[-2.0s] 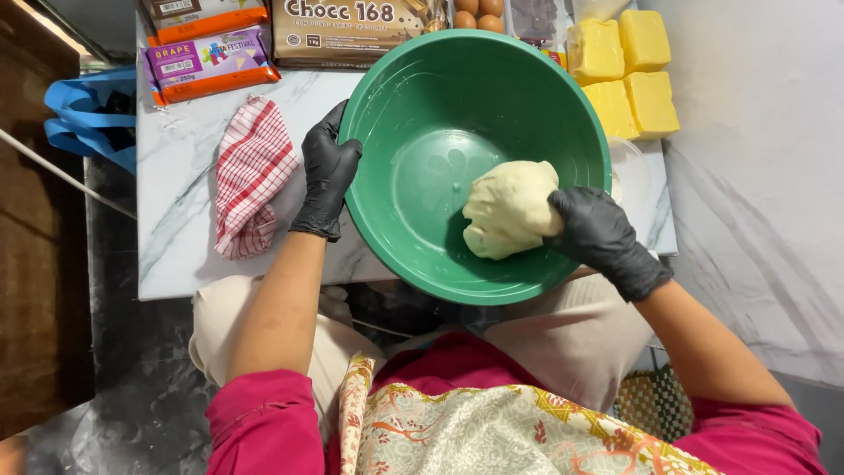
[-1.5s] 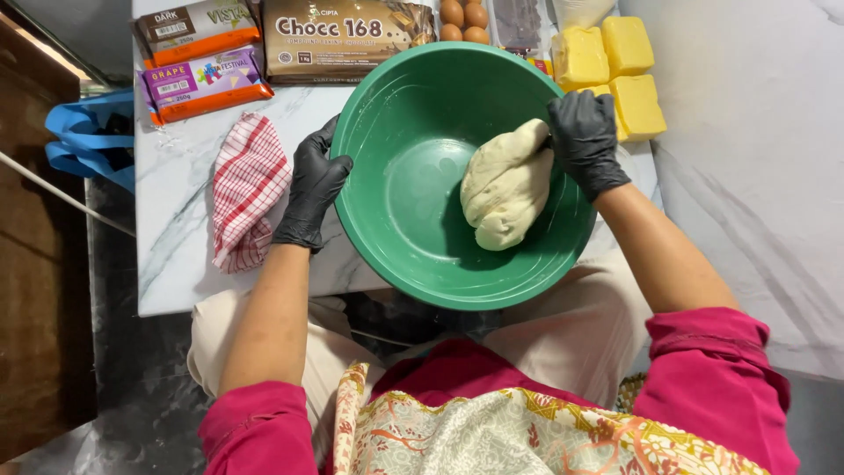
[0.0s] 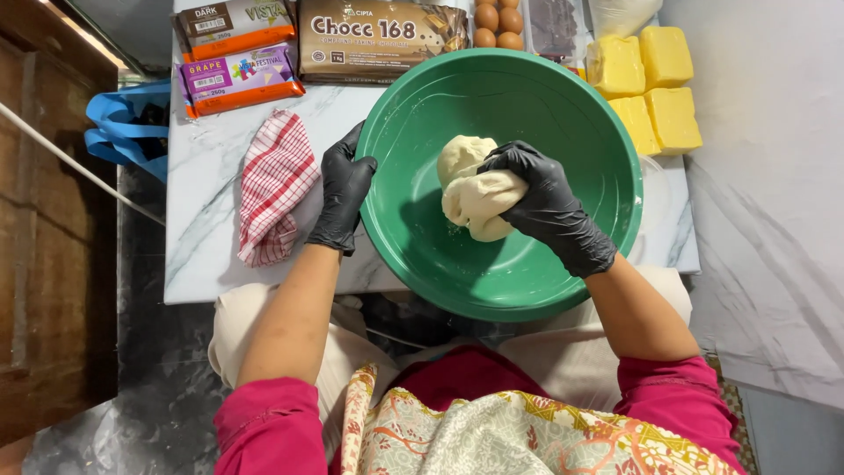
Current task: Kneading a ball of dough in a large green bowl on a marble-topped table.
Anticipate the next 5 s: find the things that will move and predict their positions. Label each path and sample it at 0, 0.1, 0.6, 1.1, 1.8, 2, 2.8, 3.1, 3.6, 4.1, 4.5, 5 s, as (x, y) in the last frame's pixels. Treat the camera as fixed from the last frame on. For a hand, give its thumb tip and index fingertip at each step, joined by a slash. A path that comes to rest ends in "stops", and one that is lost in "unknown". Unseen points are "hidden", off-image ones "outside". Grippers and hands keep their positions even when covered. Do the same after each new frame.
ball of pale dough: (477, 187) (483, 187) (454, 218) (473, 198) (462, 204) (457, 207) (452, 207) (463, 201) (469, 190) (459, 217) (466, 191) (475, 190)
right hand: (488, 203)/(486, 177) (493, 196)/(492, 173) (474, 203)/(469, 174) (530, 165)/(527, 158) (451, 222)/(454, 162) (441, 218)/(445, 178) (458, 189)/(454, 175) (458, 202)/(458, 182) (479, 145)/(486, 140) (453, 267)/(449, 250) (456, 164)/(454, 145) (515, 155)/(513, 139)

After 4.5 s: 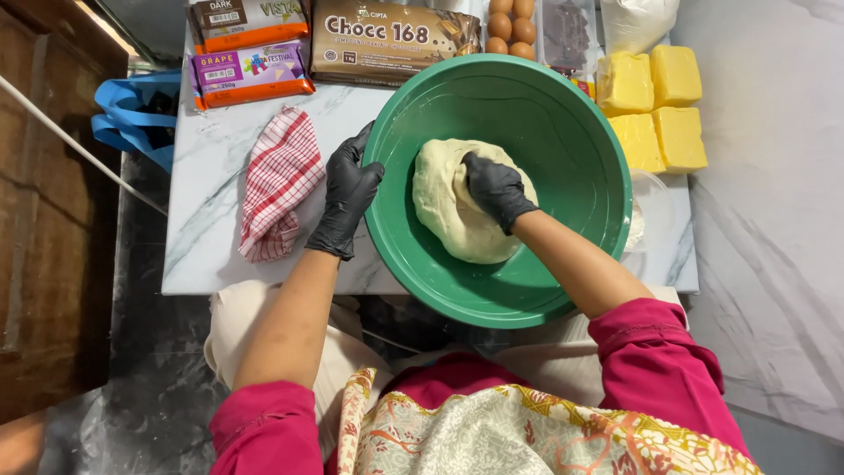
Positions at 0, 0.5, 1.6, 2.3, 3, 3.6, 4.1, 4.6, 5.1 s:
ball of pale dough: (471, 201) (481, 201) (477, 196) (472, 195) (482, 199) (479, 201) (477, 202) (481, 214) (474, 216)
right hand: (463, 173)/(461, 154) (523, 168)/(521, 153) (462, 236)/(449, 203) (471, 226)/(465, 201) (526, 173)/(517, 144) (475, 217)/(451, 171) (456, 204)/(448, 179) (464, 215)/(454, 189) (464, 196)/(458, 167)

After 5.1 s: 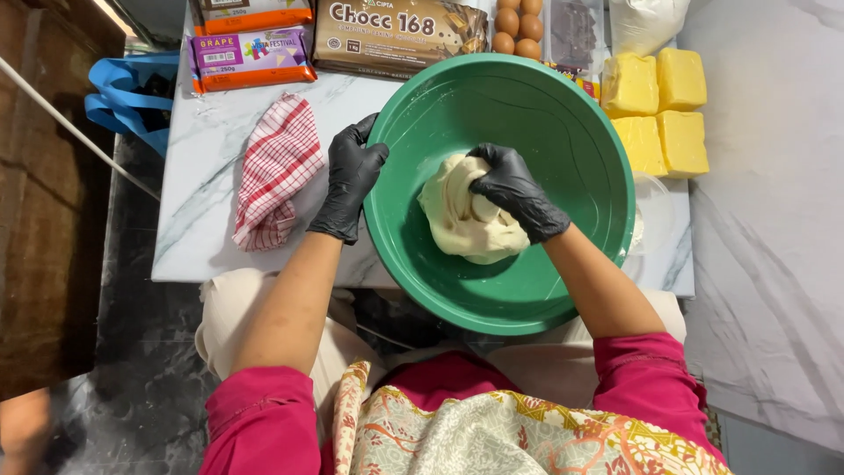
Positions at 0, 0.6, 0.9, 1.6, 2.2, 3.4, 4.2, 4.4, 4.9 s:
ball of pale dough: (475, 208) (476, 205) (469, 203) (473, 196) (472, 202) (468, 207) (466, 199) (467, 196) (463, 229)
right hand: (465, 187)/(460, 158) (482, 221)/(513, 172) (490, 190)/(498, 171) (516, 166)/(532, 149) (508, 251)/(499, 253) (474, 226)/(462, 196) (419, 204)/(420, 157) (434, 176)/(437, 140) (431, 226)/(448, 224)

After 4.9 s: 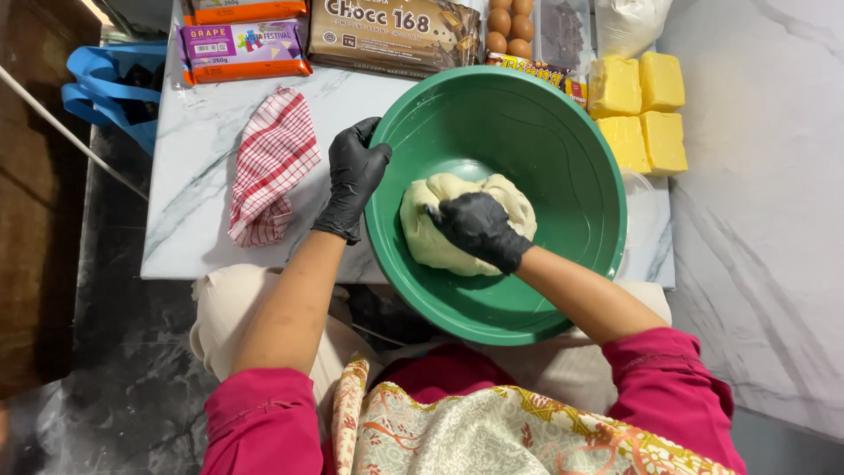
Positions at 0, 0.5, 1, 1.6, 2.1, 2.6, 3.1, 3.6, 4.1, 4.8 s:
large green plastic bowl: (496, 205) (499, 211) (498, 187) (500, 183) (499, 181) (504, 173) (499, 172) stops
ball of pale dough: (466, 223) (467, 219) (466, 199) (462, 195) (460, 201) (469, 186) (464, 189) (473, 195) (473, 196) (498, 202)
left hand: (387, 150)/(388, 122) (395, 153)/(394, 123) (392, 149)/(388, 122) (393, 147)/(390, 122) (393, 148)/(391, 119) (387, 150)/(383, 117) (389, 151)/(381, 115) (387, 148)/(381, 111) (383, 146)/(380, 110) (389, 144)/(389, 105)
right hand: (435, 219)/(451, 218) (443, 212)/(447, 195) (470, 197)/(459, 175) (469, 153)/(470, 153) (455, 208)/(460, 203) (509, 142)/(525, 147) (464, 129)/(463, 131) (447, 232)/(460, 230) (416, 174)/(429, 166) (509, 249)/(519, 247)

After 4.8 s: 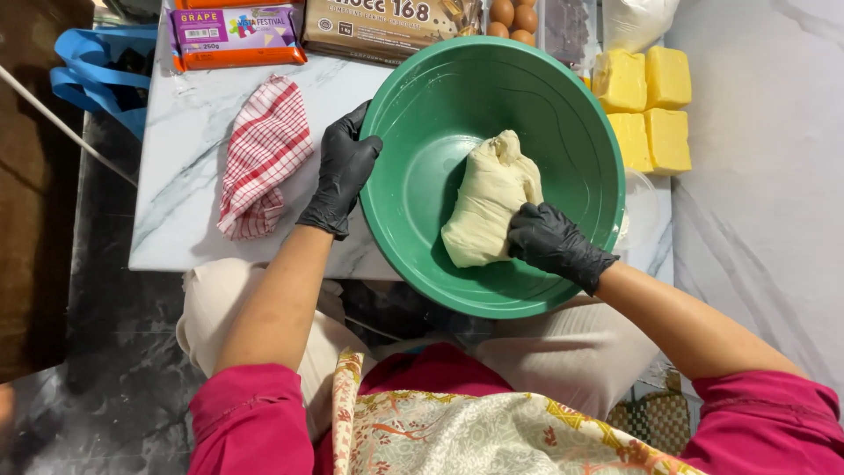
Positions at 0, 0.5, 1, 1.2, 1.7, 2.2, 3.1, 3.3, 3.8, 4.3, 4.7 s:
large green plastic bowl: (492, 177) (497, 178) (493, 180) (491, 181) (490, 178) (493, 177) (497, 191) (497, 189) (495, 192) (494, 180) (478, 166)
ball of pale dough: (492, 201) (470, 186) (470, 184) (468, 184) (466, 194) (470, 193) (466, 194) (466, 192) (462, 212) (466, 194) (452, 184)
left hand: (380, 140)/(381, 99) (380, 146)/(377, 103) (383, 144)/(384, 104) (381, 143)/(380, 106) (378, 142)/(377, 106) (377, 141)/(373, 101) (394, 218)/(383, 174) (383, 179)/(340, 134) (378, 147)/(378, 115) (375, 155)/(367, 113) (388, 236)/(343, 201)
right hand: (502, 249)/(512, 247) (432, 168)/(428, 163) (450, 197)/(445, 187) (490, 116)/(491, 121) (434, 162)/(441, 166) (455, 201)/(467, 198) (525, 128)/(524, 140) (511, 107)/(512, 118) (475, 197)/(477, 197) (481, 165)/(486, 172) (457, 165)/(461, 165)

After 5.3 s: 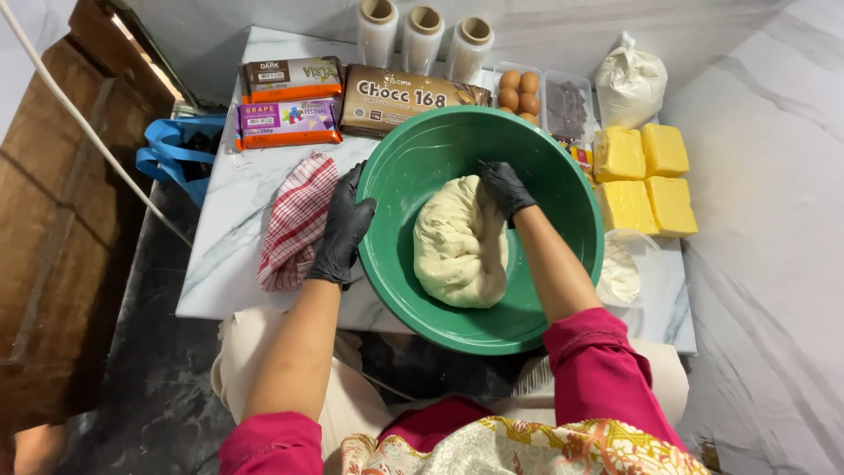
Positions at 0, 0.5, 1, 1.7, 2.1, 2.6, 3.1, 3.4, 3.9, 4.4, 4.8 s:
large green plastic bowl: (480, 230) (480, 225) (479, 198) (482, 239) (483, 236) (486, 250) (489, 239) (492, 233) (500, 244) (496, 236) (492, 234)
ball of pale dough: (462, 243) (458, 263) (463, 219) (472, 255) (467, 254) (468, 286) (466, 249) (471, 245) (484, 255) (462, 250) (459, 264)
left hand: (372, 207)/(368, 166) (372, 211)/(362, 177) (383, 235)/(358, 196) (382, 213)/(350, 171) (382, 206)/(379, 170) (386, 213)/(388, 178) (377, 216)/(378, 181) (385, 221)/(383, 188) (397, 216)/(378, 181) (392, 218)/(384, 179) (389, 218)/(386, 182)
right hand: (477, 166)/(476, 173) (459, 277)/(479, 280) (446, 219)/(444, 220) (502, 201)/(501, 206) (452, 183)/(461, 198) (476, 306)/(485, 298) (461, 213)/(469, 206) (460, 219)/(472, 203) (530, 210)/(538, 232) (457, 203)/(468, 210) (448, 291)/(457, 293)

